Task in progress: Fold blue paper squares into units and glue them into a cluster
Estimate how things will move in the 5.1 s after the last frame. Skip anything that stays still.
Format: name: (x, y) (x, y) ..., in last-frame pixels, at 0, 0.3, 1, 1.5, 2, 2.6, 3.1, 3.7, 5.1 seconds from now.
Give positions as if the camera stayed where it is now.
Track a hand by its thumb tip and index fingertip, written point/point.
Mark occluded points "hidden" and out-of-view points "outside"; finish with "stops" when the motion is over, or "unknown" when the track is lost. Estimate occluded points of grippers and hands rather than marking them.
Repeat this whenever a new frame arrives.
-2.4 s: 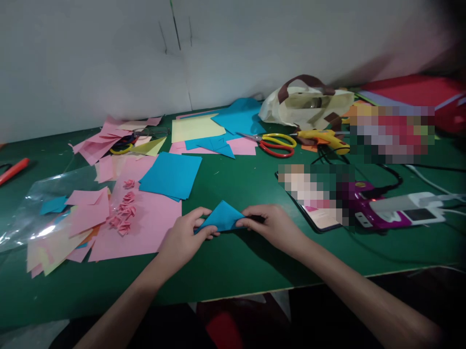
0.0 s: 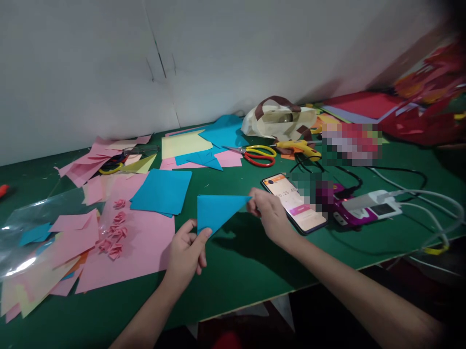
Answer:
folded blue paper: (216, 210) (226, 214) (218, 214) (211, 212) (215, 219) (221, 214) (215, 225) (214, 227) (213, 229)
left hand: (212, 226)/(208, 232) (224, 236)/(218, 243) (212, 229)/(207, 239) (201, 220)/(192, 215) (211, 225)/(209, 224) (192, 219)/(193, 214) (214, 232)/(214, 231) (213, 233)/(214, 235) (206, 230)/(211, 216)
right hand: (253, 195)/(255, 214) (222, 230)/(241, 249) (246, 197)/(232, 202) (226, 219)/(218, 207) (226, 216)/(218, 224) (232, 209)/(222, 219) (226, 221)/(217, 211) (227, 224)/(215, 217) (227, 222)/(222, 224)

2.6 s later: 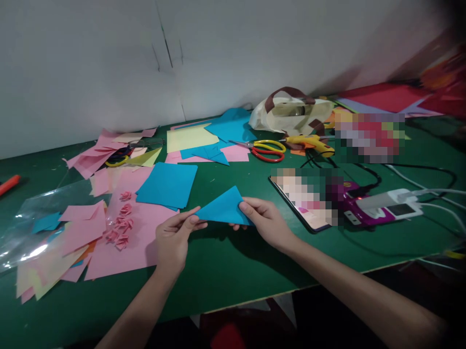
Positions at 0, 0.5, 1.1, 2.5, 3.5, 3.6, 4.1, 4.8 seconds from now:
folded blue paper: (227, 208) (221, 220) (219, 222) (219, 223) (217, 223) stops
left hand: (197, 212)/(199, 208) (220, 227)/(220, 225) (219, 227)/(219, 229) (212, 224)/(217, 210) (207, 223)/(210, 214) (207, 224)/(210, 214) (214, 229)/(210, 216) (204, 232)/(206, 215)
right hand: (239, 204)/(228, 214) (232, 216)/(223, 205) (233, 218)/(221, 211) (234, 217)/(228, 218) (231, 217)/(220, 214) (231, 216)/(221, 213) (228, 219)/(219, 212) (230, 226)/(218, 211)

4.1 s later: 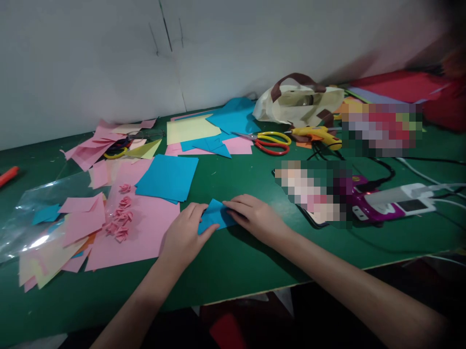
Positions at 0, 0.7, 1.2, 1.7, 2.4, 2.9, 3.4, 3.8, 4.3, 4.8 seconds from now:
left hand: (214, 222)/(210, 210) (204, 226)/(207, 208) (205, 218)/(207, 215) (200, 222)/(206, 225) (201, 222)/(208, 217) (202, 217)/(207, 213) (201, 224)/(210, 222) (199, 227)/(209, 222) (206, 233)/(216, 221) (196, 247)/(224, 229)
right hand: (229, 213)/(219, 206) (231, 220)/(219, 205) (231, 210)/(223, 210) (232, 217)/(222, 217) (231, 214)/(221, 212) (230, 209)/(224, 211) (229, 221)/(222, 218) stops

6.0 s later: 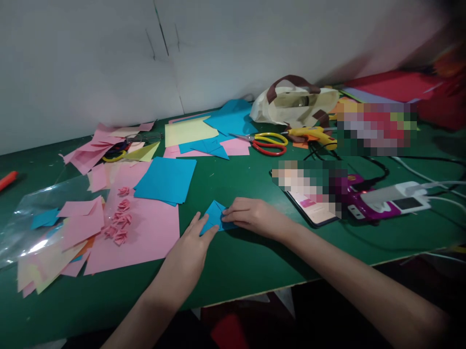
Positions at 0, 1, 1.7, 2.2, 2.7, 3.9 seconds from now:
yellow hot glue gun: (312, 136) (312, 136) (312, 136) hidden hidden (238, 196)
left hand: (199, 241)/(218, 227) (204, 243)/(219, 221) (202, 237)/(218, 221) (201, 223)/(211, 220) (201, 223)/(209, 215) (199, 222)/(207, 213)
right hand: (231, 221)/(223, 224) (237, 224)/(220, 222) (328, 87)/(347, 106) unknown

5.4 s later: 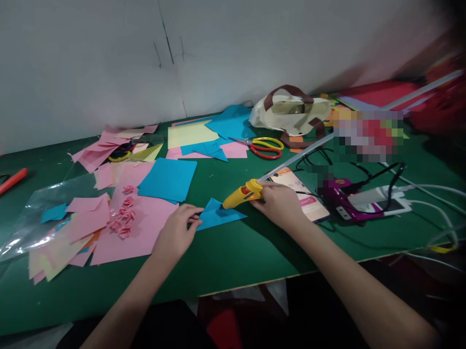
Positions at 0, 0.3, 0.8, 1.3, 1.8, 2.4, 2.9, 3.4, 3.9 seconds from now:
yellow hot glue gun: (244, 194) (237, 200) (243, 201) (239, 199) (239, 202) (235, 202) (245, 197) (234, 205) (246, 191)
right hand: (251, 198)/(253, 194) (246, 202)/(247, 196) (248, 203)/(249, 197) (248, 199)/(247, 192) (245, 200)/(245, 194) (243, 201)/(242, 195) (253, 198)/(253, 193) (243, 202)/(242, 196) (247, 198)/(255, 187)

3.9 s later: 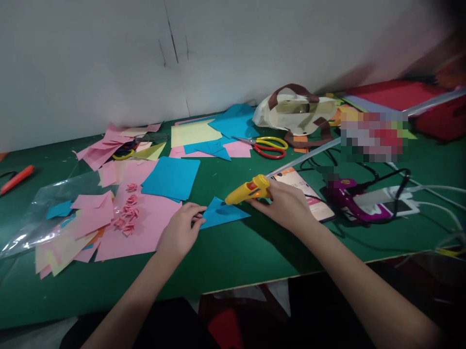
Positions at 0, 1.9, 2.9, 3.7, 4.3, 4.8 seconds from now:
yellow hot glue gun: (250, 190) (307, 145) stops
left hand: (202, 218)/(209, 211) (201, 218)/(213, 202) (204, 223)/(219, 218) (206, 224)/(217, 222) (211, 235)/(221, 222) (207, 241)/(220, 222)
right hand: (251, 197)/(259, 186) (291, 113)/(300, 110) (232, 213)/(223, 216) (228, 218)/(223, 221) (231, 216)/(220, 219) (229, 220)/(217, 221)

